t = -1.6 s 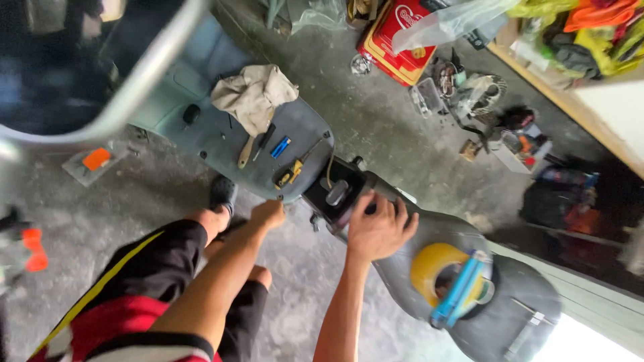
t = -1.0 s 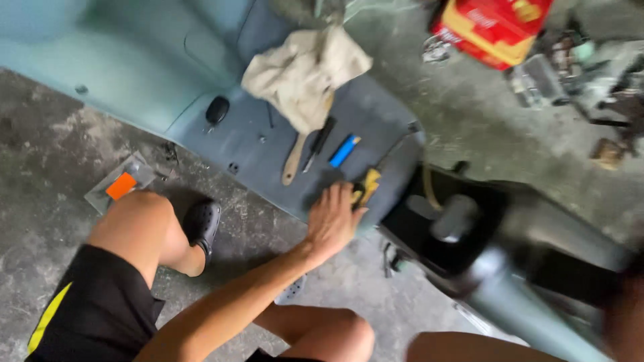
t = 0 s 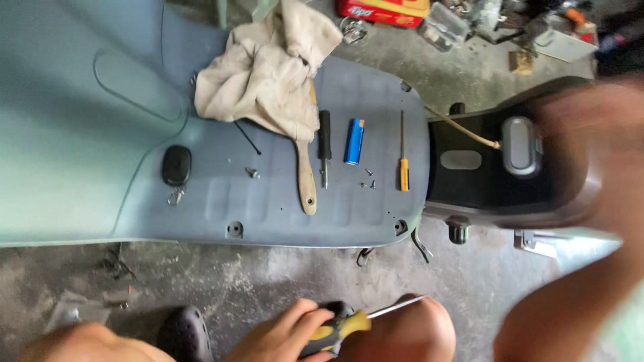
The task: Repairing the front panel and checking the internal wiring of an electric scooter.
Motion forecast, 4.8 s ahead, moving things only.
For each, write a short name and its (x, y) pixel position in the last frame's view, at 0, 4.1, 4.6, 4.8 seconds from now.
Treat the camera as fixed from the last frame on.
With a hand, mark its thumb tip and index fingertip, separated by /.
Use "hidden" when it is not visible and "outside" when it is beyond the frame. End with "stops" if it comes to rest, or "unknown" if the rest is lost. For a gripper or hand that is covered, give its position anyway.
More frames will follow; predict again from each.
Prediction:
yellow and black handled screwdriver: (353, 324) hidden outside hidden

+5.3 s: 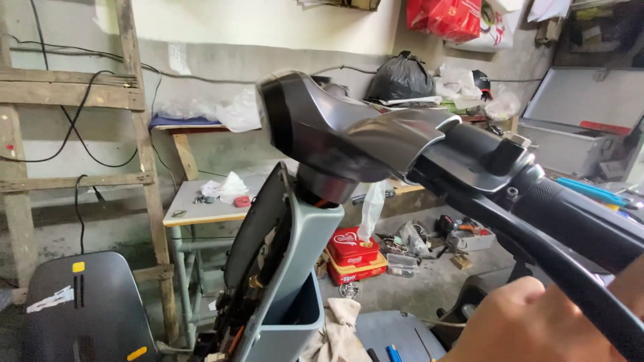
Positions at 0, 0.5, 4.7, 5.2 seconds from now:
scooter handlebar with headlight: (352, 133) (372, 125) (446, 135) (446, 135)
left hand: (599, 330)/(601, 325) (630, 296)/outside unknown
right hand: (473, 147)/(442, 154) (643, 353)/(627, 357) (489, 283)/(467, 287) (491, 286)/(466, 287)

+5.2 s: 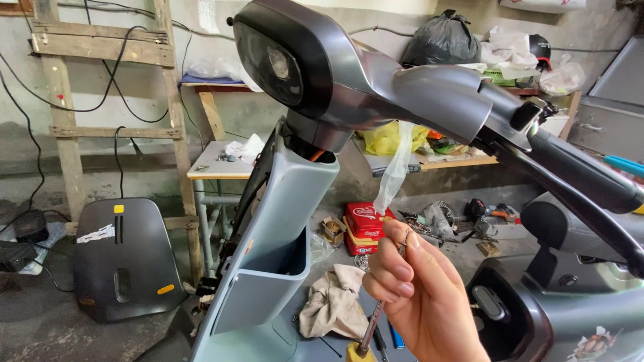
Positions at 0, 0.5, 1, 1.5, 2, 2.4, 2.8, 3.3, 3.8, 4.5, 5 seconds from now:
yellow and black handled screwdriver: (360, 352) (370, 301) (358, 244) (357, 244) (356, 238) (357, 237) (360, 234) (369, 235) (378, 241) (373, 239) (364, 235)
right hand: (414, 237)/(391, 235) (421, 191)/(396, 188) (421, 148)/(399, 141) (420, 149)/(399, 141) (420, 146)/(399, 139) (389, 171)/(382, 165) (399, 166)/(380, 157) (397, 168)/(373, 164) (365, 135)/(399, 71) (365, 125)/(391, 81) (368, 123)/(388, 79)

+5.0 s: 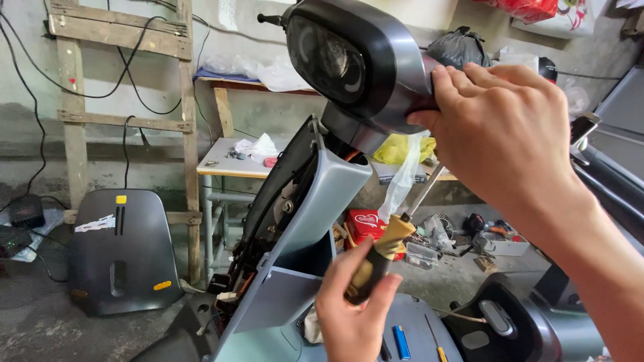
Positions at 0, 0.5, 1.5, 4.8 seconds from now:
yellow and black handled screwdriver: (397, 230) (406, 235) (388, 234) (348, 360)
scooter handlebar with headlight: (387, 72) (393, 75) (390, 95) hidden
left hand: (382, 271)/(380, 245) (404, 276)/(391, 250) (393, 267)/(370, 243) (377, 331)/(375, 330)
right hand: (414, 118)/(440, 76) (422, 119)/(447, 77) (416, 128)/(461, 118) (424, 166)/(441, 167)

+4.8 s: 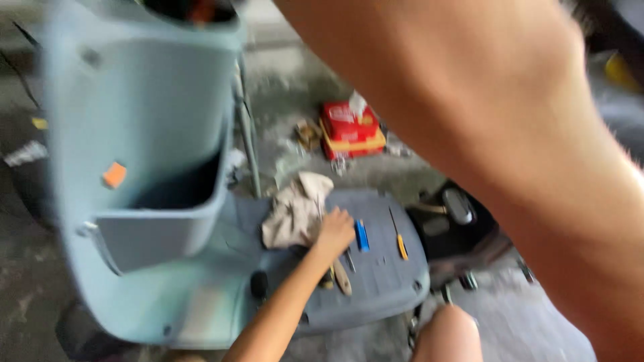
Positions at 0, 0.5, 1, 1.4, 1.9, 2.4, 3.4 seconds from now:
black handled screwdriver: (347, 251) (338, 203) (235, 96) (258, 88) (273, 68) (315, 80) (289, 129)
left hand: (347, 229)/(345, 228) (335, 210)/(332, 203) (229, 119)/(243, 88) (237, 105)/(283, 99) (270, 75)/(293, 38) (313, 78)/(336, 76) (282, 74)/(307, 100)
right hand: (361, 20)/(390, 18) outside outside outside outside outside outside

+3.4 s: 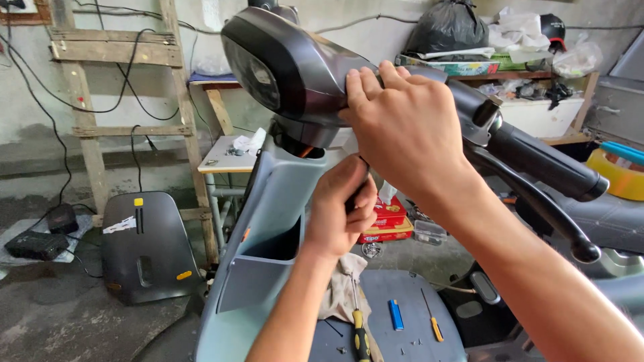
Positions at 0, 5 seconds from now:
scooter handlebar with headlight: (317, 80) (541, 97)
right hand: (347, 115)/(362, 74) (547, 287)/(517, 154)

